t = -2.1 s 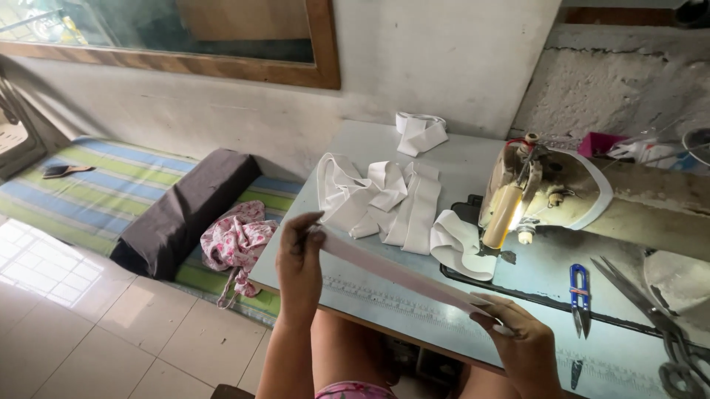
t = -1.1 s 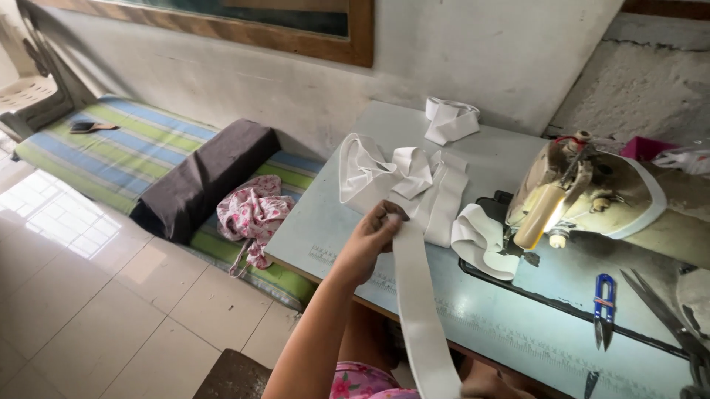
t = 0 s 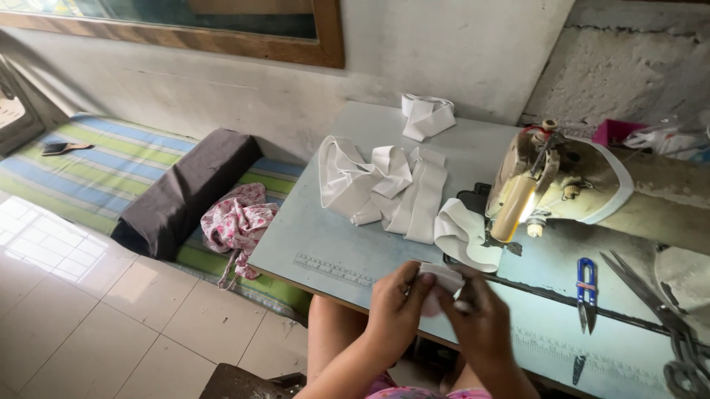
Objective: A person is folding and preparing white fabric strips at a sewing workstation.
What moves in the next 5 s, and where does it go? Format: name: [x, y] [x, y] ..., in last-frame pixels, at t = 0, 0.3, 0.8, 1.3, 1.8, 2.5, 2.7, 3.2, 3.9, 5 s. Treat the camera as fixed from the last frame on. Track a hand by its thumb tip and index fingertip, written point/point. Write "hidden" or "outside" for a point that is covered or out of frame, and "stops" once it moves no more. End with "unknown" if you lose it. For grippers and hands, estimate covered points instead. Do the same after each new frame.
white elastic band loop: [437, 286] [401, 271] [371, 250] [379, 265] [404, 280] [381, 266] [389, 269] [413, 279] [410, 270] [408, 283]
ballpoint pen: [461, 304] [404, 336] [423, 342] [429, 360] [447, 341] [453, 360] [453, 361] [455, 360] [446, 323] [458, 315]
left hand: [427, 273]/[416, 293] [381, 249]/[384, 259] [360, 213]/[370, 218] [371, 232]/[379, 236] [388, 251]/[395, 258] [367, 230]/[381, 236] [375, 233]/[386, 243] [401, 242]/[408, 246] [398, 244]/[403, 248] [408, 247]/[409, 237]
right hand: [436, 290]/[445, 274] [413, 325]/[419, 322] [454, 385]/[450, 380] [429, 368]/[417, 356] [438, 337]/[430, 332] [475, 383]/[474, 375] [478, 372]/[471, 375] [446, 360]/[444, 351] [434, 316]/[427, 314] [457, 335]/[455, 327]

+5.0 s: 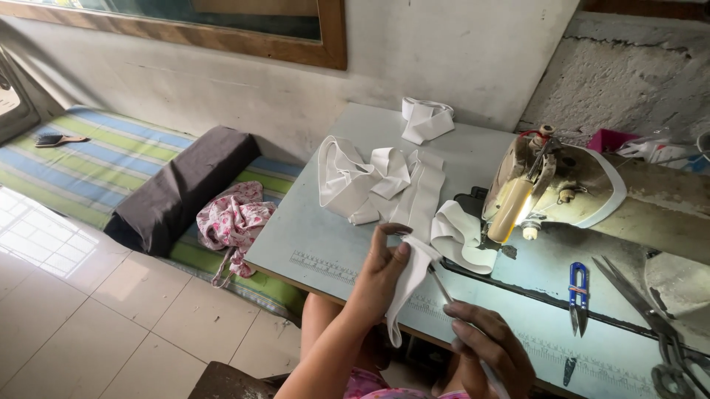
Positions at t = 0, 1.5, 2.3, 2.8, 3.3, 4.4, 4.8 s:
white elastic band loop: [408, 279] [489, 138] stops
white elastic band loop: [459, 236] [459, 236] [448, 318] [444, 322] [440, 325] [411, 287] [444, 298]
ballpoint pen: [457, 313] [496, 329] [503, 305] [489, 303] [459, 314] [484, 308] [495, 305]
left hand: [408, 246]/[408, 236] [440, 155]/[437, 126] [439, 279]/[447, 271] [418, 286]/[431, 273] [441, 277]/[439, 276] [364, 202]/[371, 195] [435, 269]/[443, 267]
right hand: [455, 332]/[454, 324] [498, 370]/[501, 358] [473, 309]/[494, 281] [458, 305]/[454, 294] [438, 319]/[445, 312] [465, 370]/[455, 351] [462, 288]/[464, 283]

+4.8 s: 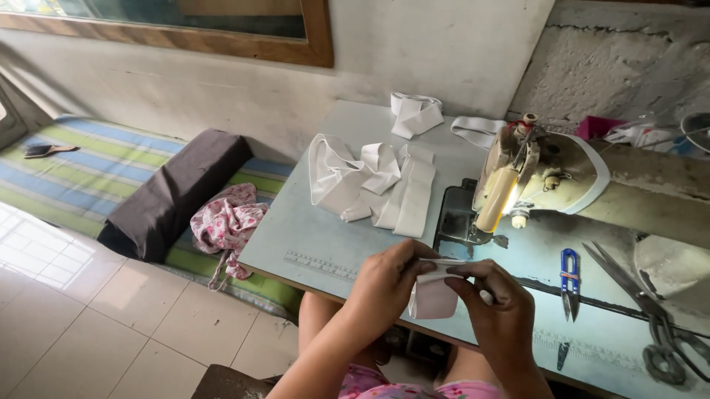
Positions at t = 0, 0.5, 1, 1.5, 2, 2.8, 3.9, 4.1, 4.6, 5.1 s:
white elastic band loop: [435, 290] [439, 298] [426, 278] [368, 241] [386, 251] [388, 267] [395, 267] [401, 271] [396, 272] [391, 269]
ballpoint pen: [485, 295] [490, 297] [436, 307] [462, 362] [404, 343] [434, 329] [443, 325] [451, 322] [454, 316] [459, 308]
left hand: [424, 263]/[432, 260] [434, 274]/[437, 270] [407, 260]/[411, 255] [348, 205]/[353, 202] [370, 221]/[375, 211] [370, 244]/[382, 233] [376, 239]/[386, 235] [379, 242]/[390, 239] [379, 246]/[389, 239] [390, 227]/[386, 220]
right hand: [452, 280]/[454, 275] [459, 276]/[462, 275] [422, 289]/[431, 280] [446, 355]/[426, 344] [406, 362]/[411, 361] [421, 324]/[425, 321] [427, 317]/[435, 313] [433, 314]/[443, 310] [443, 315]/[452, 311] [463, 327]/[462, 318]

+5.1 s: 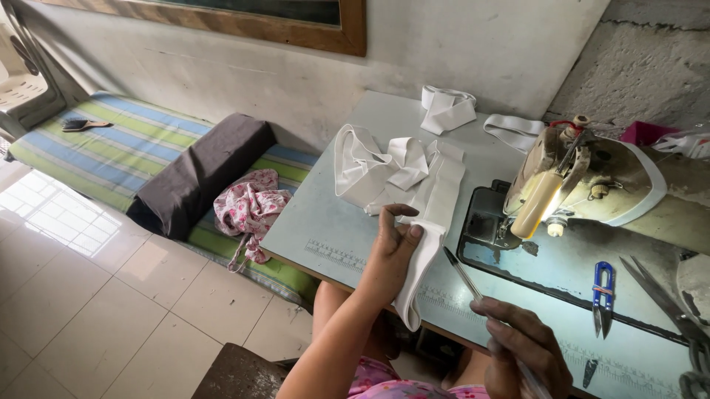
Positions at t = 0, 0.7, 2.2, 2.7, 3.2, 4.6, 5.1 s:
white elastic band loop: [419, 269] [421, 286] [486, 130] stops
white elastic band loop: [443, 188] [443, 188] [443, 188] [471, 264] [457, 292] [460, 297] [473, 332]
stack of white elastic bands: [423, 193] [423, 193] hidden [444, 202] [438, 209] stops
ballpoint pen: [490, 316] [465, 325] [522, 343] [501, 266] [488, 339] [488, 310] [497, 305]
left hand: [419, 225]/[414, 217] [424, 242]/[418, 231] [456, 164]/[452, 134] [453, 241]/[460, 198] [454, 240]/[468, 221] [462, 264]/[475, 255] [476, 284]/[479, 273]
right hand: [493, 337]/[493, 326] [460, 327]/[457, 324] [511, 327]/[503, 331] [478, 265]/[479, 260] [480, 348]/[472, 325] [458, 314]/[466, 300] [473, 297]/[480, 304]

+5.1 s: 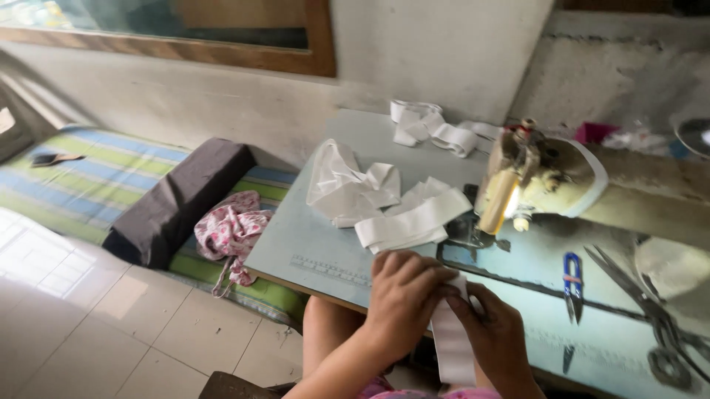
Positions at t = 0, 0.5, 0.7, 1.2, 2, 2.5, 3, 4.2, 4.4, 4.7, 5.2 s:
white elastic band loop: [453, 330] [418, 271] [400, 271] [407, 280] [455, 297] [420, 304] [437, 306] [392, 254] [407, 262] [391, 258] [384, 259]
ballpoint pen: [475, 304] [451, 328] [482, 333] [527, 341] [510, 340] [496, 338] [495, 312] [430, 349] [421, 360] [417, 380] [416, 351]
left hand: [450, 283]/[453, 273] [340, 239]/[361, 231] [303, 222]/[309, 216] [309, 237]/[316, 227] [351, 234]/[360, 238] [423, 265]/[414, 261] [434, 286]/[435, 291] [374, 225]/[378, 225] [388, 233]/[393, 227] [365, 240]/[372, 228] [368, 228]/[375, 228]
right hand: [452, 298]/[459, 305] [449, 339]/[450, 323] [477, 333]/[474, 314] [499, 315]/[507, 313] [576, 340]/[571, 334] [452, 317]/[447, 312] [452, 288]/[455, 277] [444, 385]/[446, 379] [428, 387]/[431, 379] [417, 398]/[421, 383] [432, 391]/[431, 370]

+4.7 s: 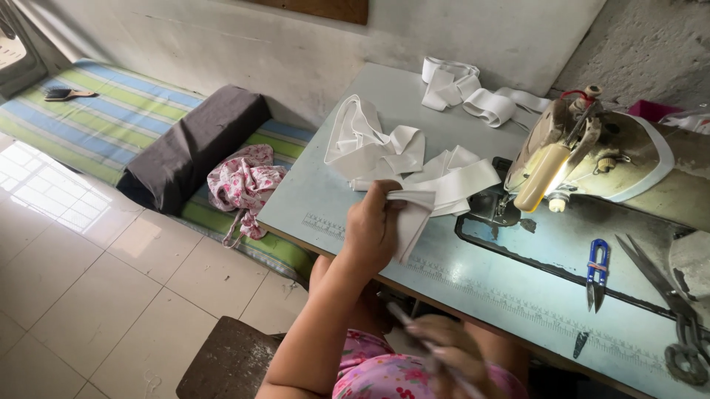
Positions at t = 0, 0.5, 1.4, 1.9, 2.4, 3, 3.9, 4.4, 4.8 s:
white elastic band loop: [413, 222] [405, 222] [422, 238] [410, 223] [419, 230] [446, 252] [430, 255] [440, 271] [416, 248]
ballpoint pen: [433, 347] [434, 319] [460, 306] [488, 335] [473, 327] [477, 305] [503, 301] [486, 319] [530, 295]
left hand: [390, 201]/[398, 189] [396, 188]/[402, 189] [413, 215]/[418, 206] [398, 191]/[404, 190] [409, 197]/[415, 196] [428, 223]/[436, 219] [433, 214]/[436, 206] [444, 225]/[444, 208] [424, 207]/[430, 202]
right hand: [431, 363]/[437, 350] [448, 359]/[449, 339] [448, 301]/[451, 295] [492, 350]/[503, 341] [471, 335]/[479, 331] [458, 298]/[467, 292] [502, 328]/[501, 313] [471, 313]/[471, 298] [513, 339]/[525, 319]

